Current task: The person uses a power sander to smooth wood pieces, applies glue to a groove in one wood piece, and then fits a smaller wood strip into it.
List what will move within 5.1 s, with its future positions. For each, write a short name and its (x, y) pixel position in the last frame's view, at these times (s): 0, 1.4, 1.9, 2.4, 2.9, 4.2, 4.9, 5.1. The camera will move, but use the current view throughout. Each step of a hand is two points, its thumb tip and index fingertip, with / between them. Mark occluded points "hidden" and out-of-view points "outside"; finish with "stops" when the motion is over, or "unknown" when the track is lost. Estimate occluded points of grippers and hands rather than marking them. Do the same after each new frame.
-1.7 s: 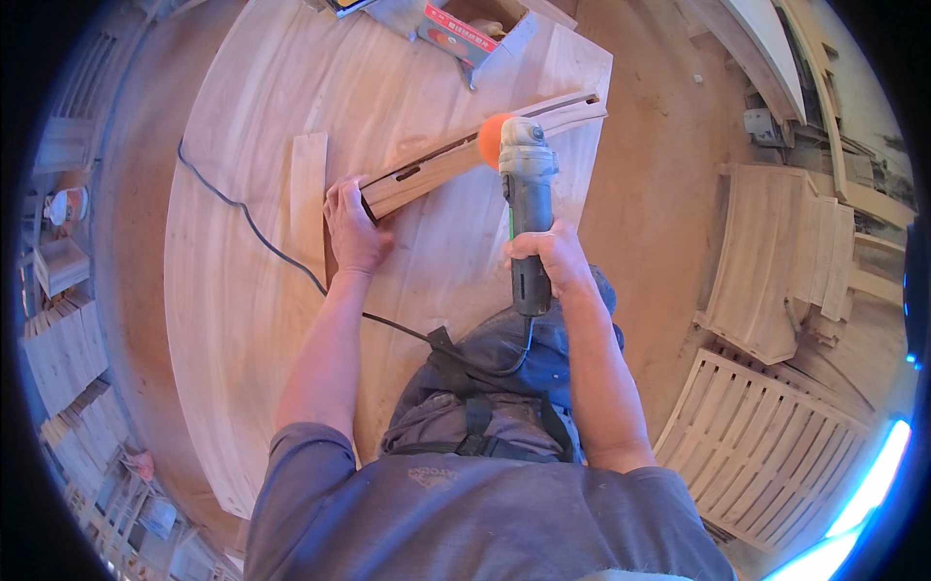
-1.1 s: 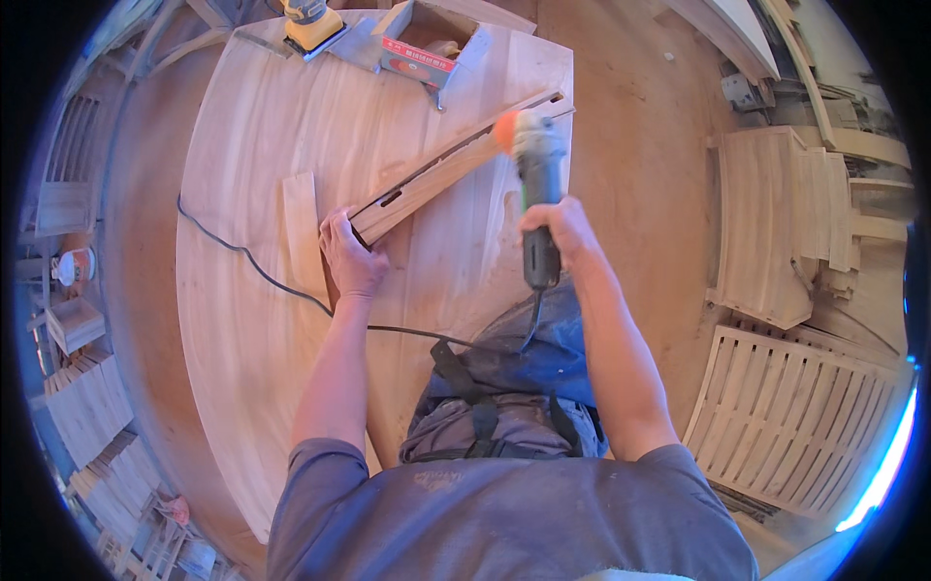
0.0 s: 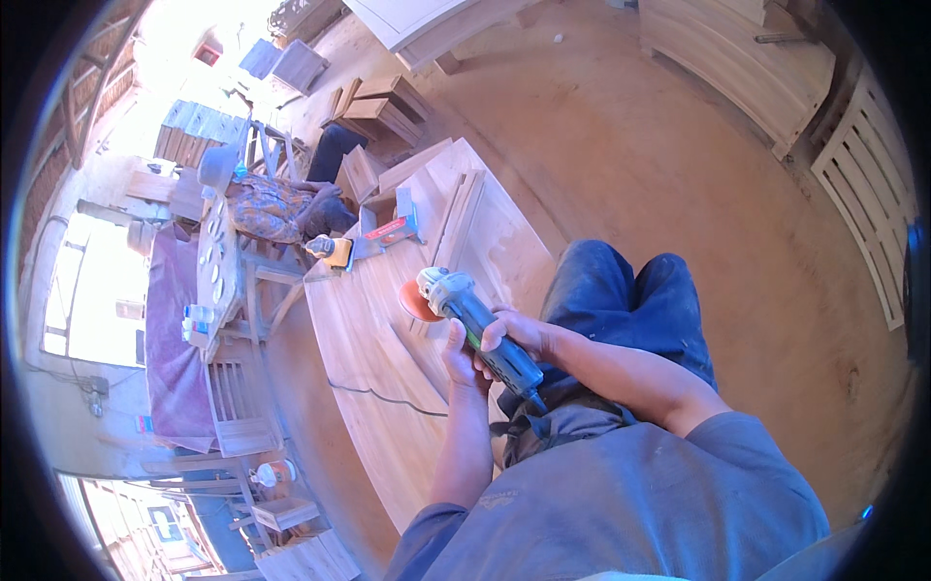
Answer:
angle grinder with sanding disc: (473, 322) (388, 413) (380, 414) stops
grooved wood piece with mortises: (457, 229) (457, 229) (457, 229) (461, 254) (494, 273) (485, 273) stops
long thin wood strip: (413, 378) (413, 378) (413, 378) (413, 378) (423, 385) (478, 350) (477, 341) (481, 362)
left hand: (443, 321)/(482, 310) (400, 410)/(394, 424) (429, 382)/(403, 377) (461, 288)/(452, 272) (456, 353)/(424, 352) (487, 364)/(479, 362) (488, 358)/(478, 359) (493, 385)/(483, 386)
right hand: (485, 345)/(467, 342) (514, 335)/(514, 328) (512, 335)/(516, 329) (509, 331)/(509, 328) (509, 309)/(517, 299) (492, 319)/(507, 289) stops

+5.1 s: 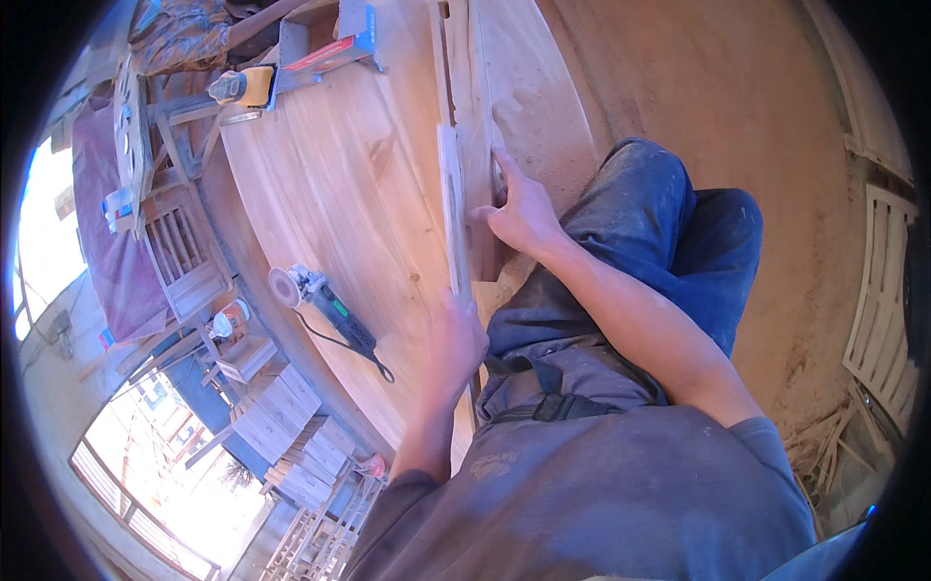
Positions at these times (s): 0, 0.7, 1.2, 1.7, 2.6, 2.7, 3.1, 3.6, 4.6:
grooved wood piece with mortises: (476, 138) (473, 134) (463, 135) (458, 146) stops
long thin wood strip: (460, 279) (453, 223) (436, 218) (428, 215) stops
left hand: (472, 306)/(457, 301) (463, 231)/(448, 226) (454, 228)/(439, 220) (390, 162)/(371, 155) (406, 167)/(386, 157) (404, 164)/(384, 154) (394, 154)/(372, 145) stops
right hand: (475, 215)/(501, 154) (483, 210)/(502, 147) (476, 208)/(488, 142) (501, 113)/(503, 97) (312, 37)/(314, 36) (304, 26)/(306, 20) (497, 105)/(501, 97) (456, 107)/(451, 85) (459, 154)/(442, 118)

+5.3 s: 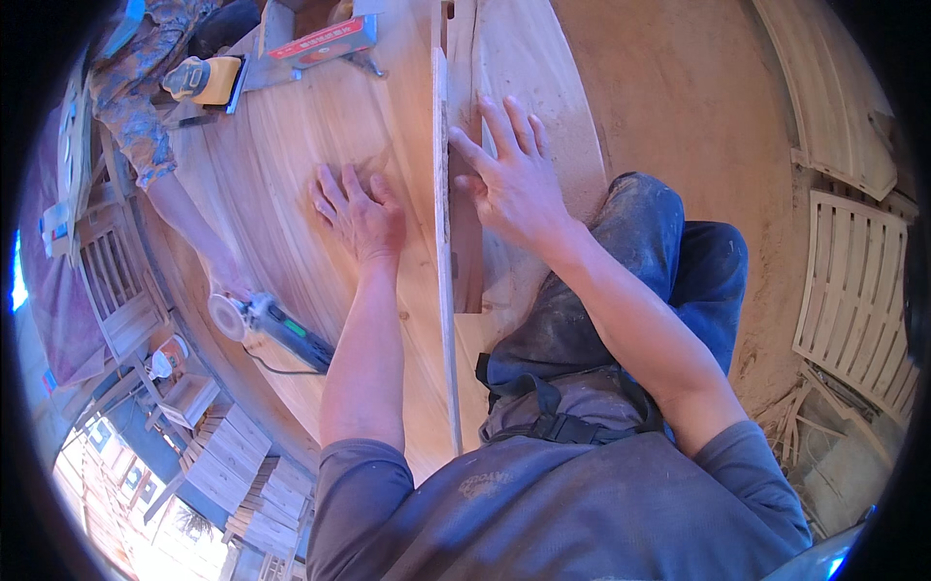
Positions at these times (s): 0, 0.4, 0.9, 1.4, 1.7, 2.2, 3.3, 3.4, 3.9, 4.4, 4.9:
long thin wood strip: (444, 247) (444, 247) (444, 247) (444, 247) (444, 247) (444, 247) (443, 282) (445, 282) (446, 279) (450, 313) (462, 192)
left hand: (376, 178)/(346, 165) (377, 178)/(346, 163) (375, 178)/(345, 164) (376, 177)/(346, 163) (377, 176)/(347, 162) (368, 170)/(346, 157) (448, 169)/(423, 130) (448, 168)/(422, 130) (451, 159)/(424, 116) (460, 179)/(434, 133) (465, 196)/(447, 140)
right hand: (467, 179)/(458, 133) (472, 198)/(462, 150) (468, 185)/(456, 141) (479, 193)/(464, 151) (469, 149)/(460, 103) (477, 200)/(467, 148) (464, 198)/(452, 148) (469, 206)/(458, 157) (464, 170)/(454, 120) (478, 175)/(461, 122) (324, 16)/(317, 15)

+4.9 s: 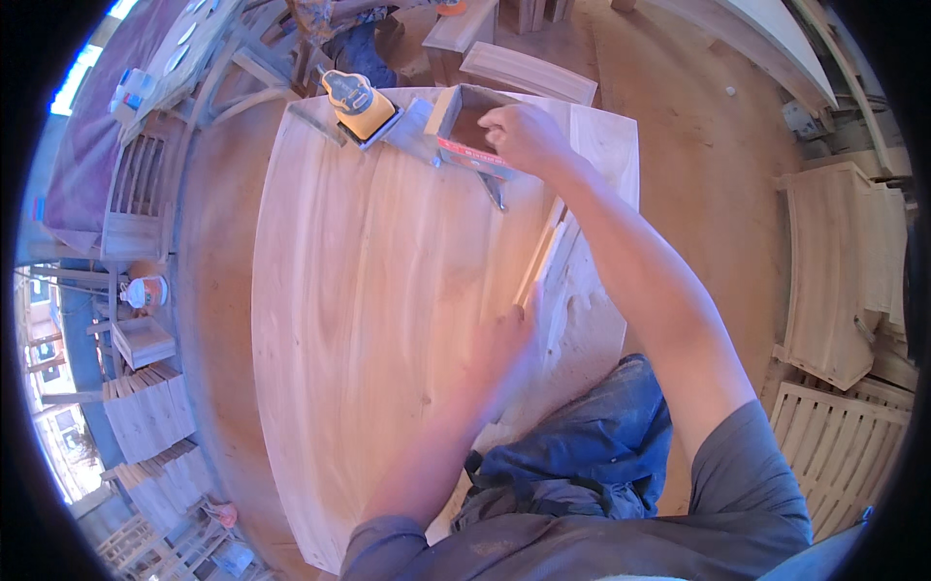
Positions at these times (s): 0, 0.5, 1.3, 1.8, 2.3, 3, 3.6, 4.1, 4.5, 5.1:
long thin wood strip: (524, 331) (519, 341) (482, 388) (482, 388) (485, 384) (484, 387) (486, 387) (487, 388) (488, 374) (486, 380)
left hand: (521, 333)/(527, 286) (517, 344)/(522, 295) (525, 306)/(523, 266) (525, 306)/(522, 265) (526, 306)/(523, 265) (524, 305)/(522, 266) (524, 307)/(522, 266) (525, 306)/(520, 266) (513, 296)/(510, 287) (517, 296)/(504, 305)
right hand: (492, 136)/(484, 127) (455, 130)/(452, 127) (549, 304)/(550, 263) (542, 322)/(541, 284) (543, 311)/(547, 273) (543, 330)/(539, 295) (539, 322)/(539, 286) (541, 352)/(535, 313) (538, 347)/(538, 305) (531, 345)/(525, 314)

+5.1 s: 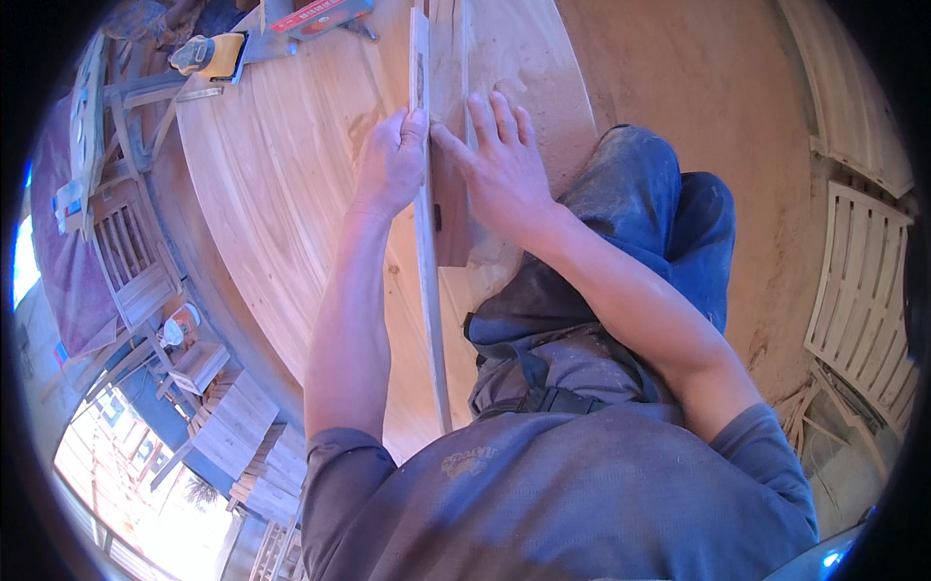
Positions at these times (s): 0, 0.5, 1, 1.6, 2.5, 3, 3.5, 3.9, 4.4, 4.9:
long thin wood strip: (423, 218) (427, 224) (425, 222) (425, 224) (425, 218) (431, 184) stops
small white glue bottle: hidden hidden hidden hidden hidden hidden hidden outside outside (442, 65)
left hand: (417, 110)/(420, 130) (421, 105)/(421, 133) (418, 108)/(421, 132) (419, 107)/(419, 131) (421, 114)/(424, 133) (393, 117)/(385, 107) (414, 131)/(393, 114) (417, 131)/(395, 113) (417, 126)/(397, 109) (399, 95)/(379, 64)
right hand: (470, 159)/(440, 125) (476, 141)/(442, 104) (478, 151)/(441, 116) (473, 134)/(442, 94) (479, 117)/(448, 71) (506, 47)/(472, 3) outside outside outside (484, 19)/(483, 6)

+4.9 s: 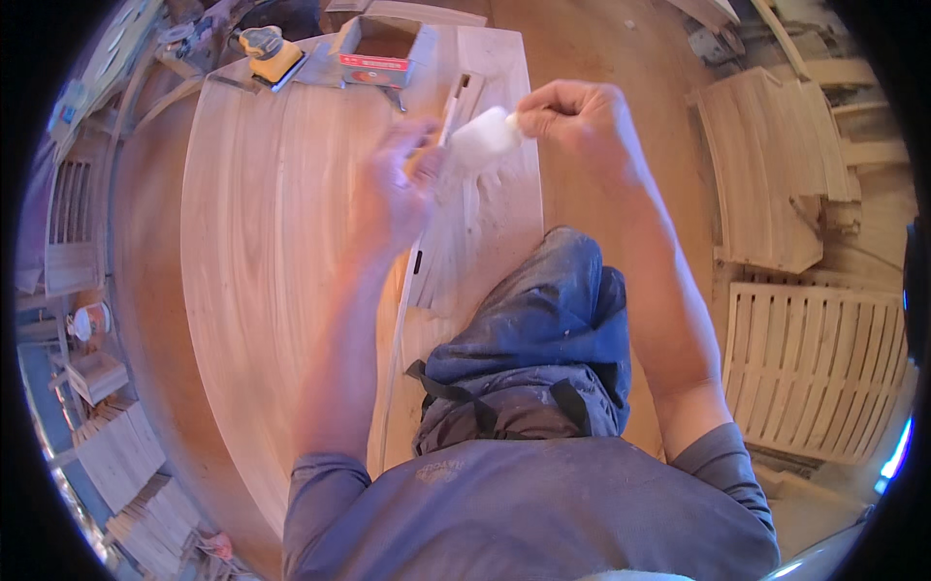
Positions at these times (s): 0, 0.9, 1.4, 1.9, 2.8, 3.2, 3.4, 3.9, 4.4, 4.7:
long thin wood strip: (403, 298) (403, 298) (403, 298) (403, 298) (409, 239) stops
small white glue bottle: (484, 137) (653, 227) (681, 268) (559, 230) (458, 191) (456, 187) (456, 186) (455, 184) (454, 180) (454, 196)
left hand: (437, 149)/(427, 124) (664, 142)/(631, 94) (714, 258)/(692, 166) (441, 157)/(416, 129) (419, 220)/(409, 182) stops
right hand: (523, 117)/(520, 110) (645, 251)/(629, 234) (688, 282)/(671, 251) (573, 242)/(560, 235) (464, 193)/(462, 200) (462, 188)/(460, 197) (461, 187)/(462, 198) (459, 186)/(460, 197) (459, 182)/(461, 193) (457, 199)/(462, 210)

